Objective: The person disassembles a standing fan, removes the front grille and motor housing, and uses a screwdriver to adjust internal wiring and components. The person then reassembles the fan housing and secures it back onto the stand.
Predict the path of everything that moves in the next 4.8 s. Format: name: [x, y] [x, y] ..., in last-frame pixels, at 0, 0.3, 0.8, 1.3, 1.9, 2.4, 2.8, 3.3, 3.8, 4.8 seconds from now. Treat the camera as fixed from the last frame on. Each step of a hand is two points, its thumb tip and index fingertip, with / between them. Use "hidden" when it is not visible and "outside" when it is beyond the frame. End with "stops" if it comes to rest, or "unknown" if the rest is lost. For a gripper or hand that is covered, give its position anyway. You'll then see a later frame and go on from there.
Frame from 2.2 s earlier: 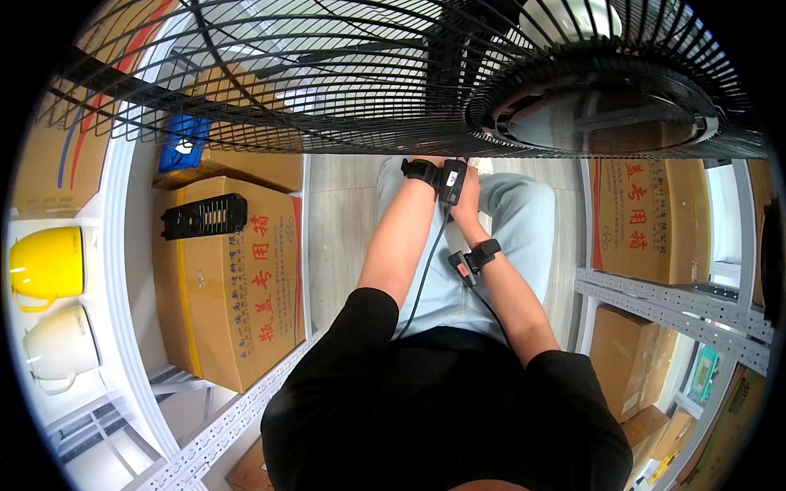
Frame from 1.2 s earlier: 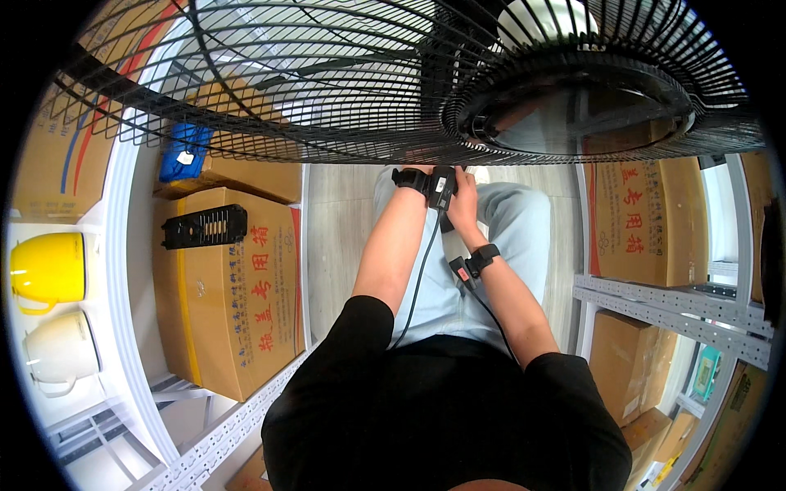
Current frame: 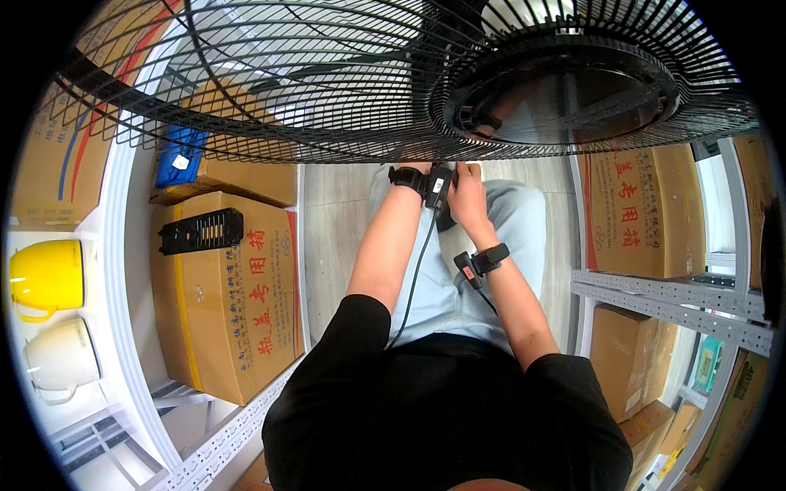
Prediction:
black standing fan: [432, 74] [436, 75] [439, 79] [429, 78] [426, 80] [427, 81] [427, 79] [424, 76] [421, 75] [418, 60]
gray-handled screwdriver: hidden hidden [473, 186] [474, 173] [463, 183] [462, 181] [460, 177] [459, 178] [457, 177] [452, 168]
left hand: [434, 140]/[439, 125] [436, 142]/[440, 127] [439, 150]/[443, 135] [433, 150]/[434, 139] [429, 155]/[433, 140] [426, 154]/[430, 138] [426, 152]/[428, 136] [424, 149]/[426, 134] [422, 150]/[424, 135] [421, 155]/[424, 140]
right hand: [449, 177]/[457, 161] [457, 174]/[464, 158] [473, 164]/[461, 168] [460, 164]/[462, 164] [466, 159]/[454, 163] [463, 162]/[453, 166] [464, 165]/[459, 169] [466, 166]/[450, 173] [463, 162]/[447, 168] [446, 163]/[453, 161]

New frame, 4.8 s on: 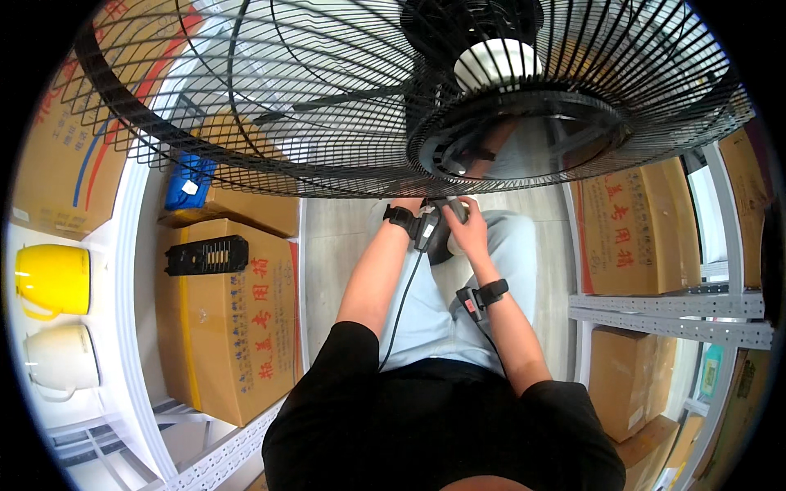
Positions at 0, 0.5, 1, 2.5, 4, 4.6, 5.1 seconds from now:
black standing fan: [427, 98] [431, 86] [432, 88] [449, 93] [402, 91] [402, 93] [408, 67]
gray-handled screwdriver: [457, 209] [458, 204] [463, 200] [472, 200] [488, 198] [566, 190] [615, 155]
left hand: [427, 193]/[430, 178] [428, 191]/[431, 176] [429, 184]/[436, 170] [432, 174]/[436, 159] [444, 148]/[435, 134] [447, 132]/[432, 139] [437, 124]/[410, 111]
right hand: [451, 204]/[457, 201] [452, 201]/[464, 194] [453, 199]/[468, 187] [461, 197]/[462, 198] [491, 206]/[487, 205] [561, 193]/[560, 191] [606, 144]/[586, 121]

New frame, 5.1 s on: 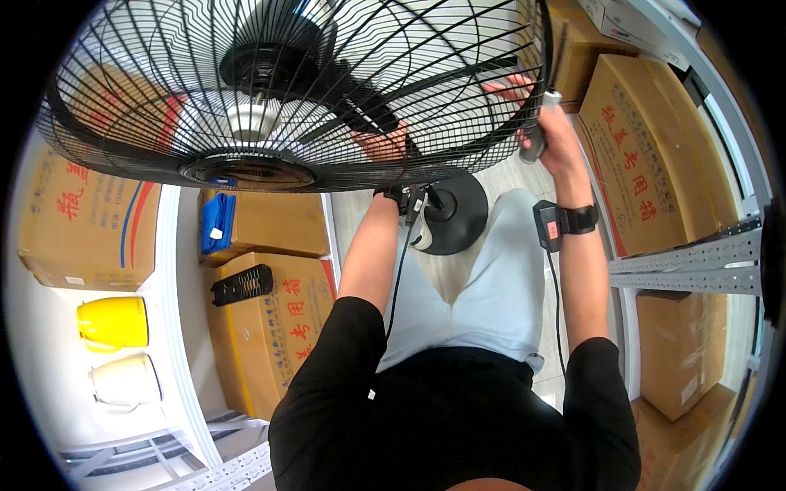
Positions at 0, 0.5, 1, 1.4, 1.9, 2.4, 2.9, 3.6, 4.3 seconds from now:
black standing fan: [338, 92] [359, 74] [347, 77] [352, 82] [380, 92] [426, 87] [414, 84] [399, 88] [389, 94]
gray-handled screwdriver: [550, 101] [540, 108] [512, 117] [449, 116] [448, 134] [475, 143] [463, 140] [455, 139] [448, 115]
left hand: [403, 128]/[369, 125] [412, 116]/[371, 108] [405, 111]/[362, 98] [411, 116]/[364, 104] [438, 135]/[403, 99] [460, 123]/[425, 90] [448, 110]/[425, 87] [432, 117]/[423, 88] [424, 107]/[388, 72]
right hand: [530, 93]/[509, 78] [519, 101]/[501, 92] [491, 117]/[484, 112] [435, 126]/[432, 113] [435, 146]/[438, 134] [452, 152]/[462, 137] [441, 146]/[457, 147] [428, 144]/[447, 146] [429, 112]/[435, 105]

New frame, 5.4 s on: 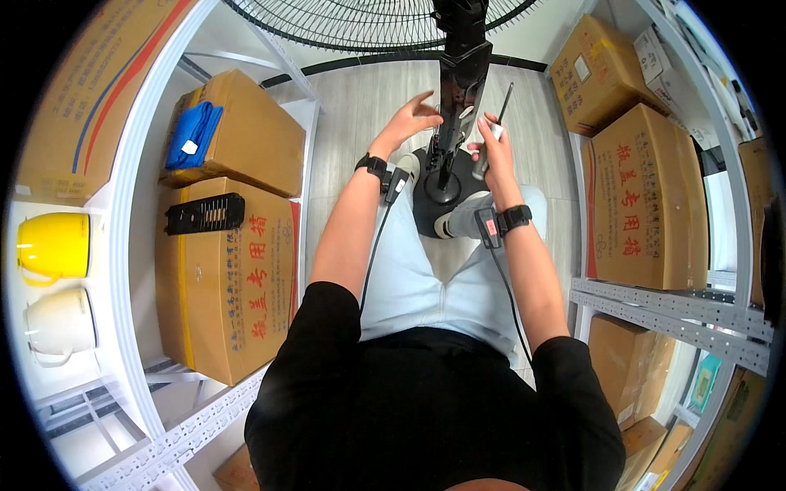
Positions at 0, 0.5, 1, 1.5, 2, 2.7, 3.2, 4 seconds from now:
black standing fan: [463, 64] [463, 64] [463, 64] [463, 64] [476, 69] [479, 79] [479, 80] [475, 75]
gray-handled screwdriver: [495, 131] [501, 151] [503, 153] [500, 155] [481, 160] [487, 162] [488, 161] [431, 155]
wired switch assembly: [434, 150] [434, 150] [436, 152] [412, 147] [417, 178] [400, 163] [401, 148] [404, 165]
left hand: [446, 121]/[435, 93] [437, 127]/[435, 95] [436, 110]/[439, 106] [416, 119]/[420, 116] [426, 139]/[427, 134] [403, 139]/[402, 124] [391, 138]/[394, 134] [402, 144]/[399, 141]
right hand: [481, 120]/[485, 117] [494, 144]/[492, 136] [499, 143]/[493, 137] [503, 144]/[499, 144] [471, 152]/[470, 156] [475, 151]/[476, 155] [476, 152]/[477, 156] [419, 161]/[420, 150]

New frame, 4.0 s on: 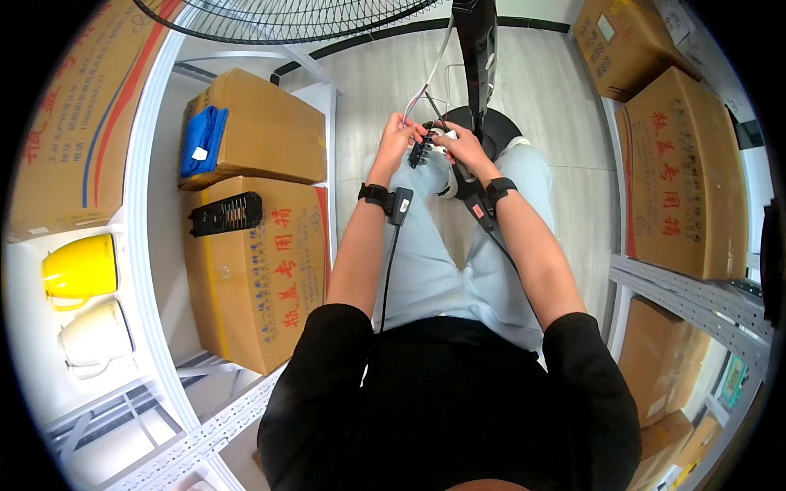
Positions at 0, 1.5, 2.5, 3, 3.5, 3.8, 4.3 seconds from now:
gray-handled screwdriver: [448, 133] [526, 124] [530, 133] [502, 139] [460, 149] [474, 154] [488, 144]
black plastic control panel cover: [226, 215] [226, 215] [221, 217] [250, 194] [393, 145] [414, 145] [401, 134]
wired switch assembly: [421, 145] [454, 117] stops
left hand: [414, 124]/[411, 121] [430, 119]/[431, 114] [246, 211]/[248, 206] [292, 211]/[292, 196] [425, 187]/[428, 176] [376, 142]/[408, 140] [377, 117]/[394, 116]
right hand: [435, 140]/[436, 127] [509, 116]/[507, 104] [523, 113]/[517, 109] [485, 137]/[478, 133] [436, 156]/[436, 147] [451, 157]/[448, 146] [468, 144]/[477, 140]

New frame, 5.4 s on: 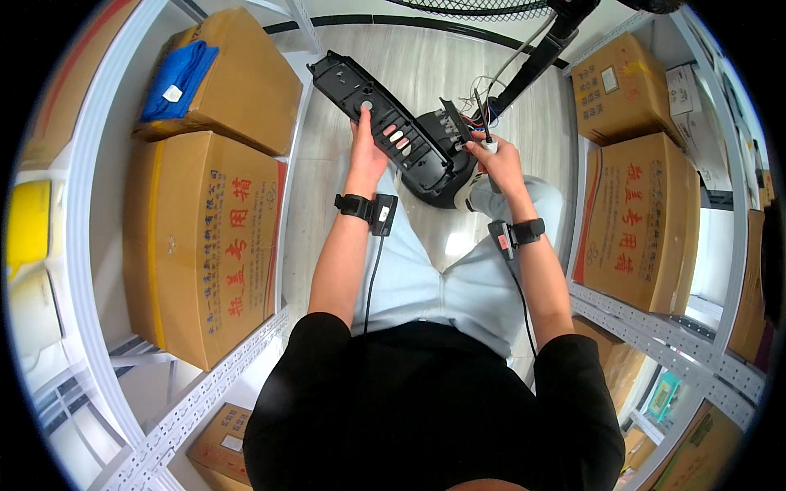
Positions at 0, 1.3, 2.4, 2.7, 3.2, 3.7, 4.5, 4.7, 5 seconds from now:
gray-handled screwdriver: [490, 145] [463, 166] [487, 169] [485, 167] [487, 169] [475, 171] stops
black plastic control panel cover: [382, 124] [410, 118] [424, 132] [424, 128] [425, 132] [430, 132] stops
wired switch assembly: [457, 123] [439, 145] [437, 161] stops
left hand: [363, 107]/[373, 108] [429, 124]/[413, 105] [433, 132]/[427, 119] [436, 142]/[424, 117] [431, 146]/[417, 121] [432, 147]/[429, 129] stops
right hand: [468, 144]/[472, 137] [452, 164]/[463, 156] [464, 174]/[465, 160] [461, 170]/[462, 156] [470, 160]/[465, 158] [463, 163]/[453, 158] stops

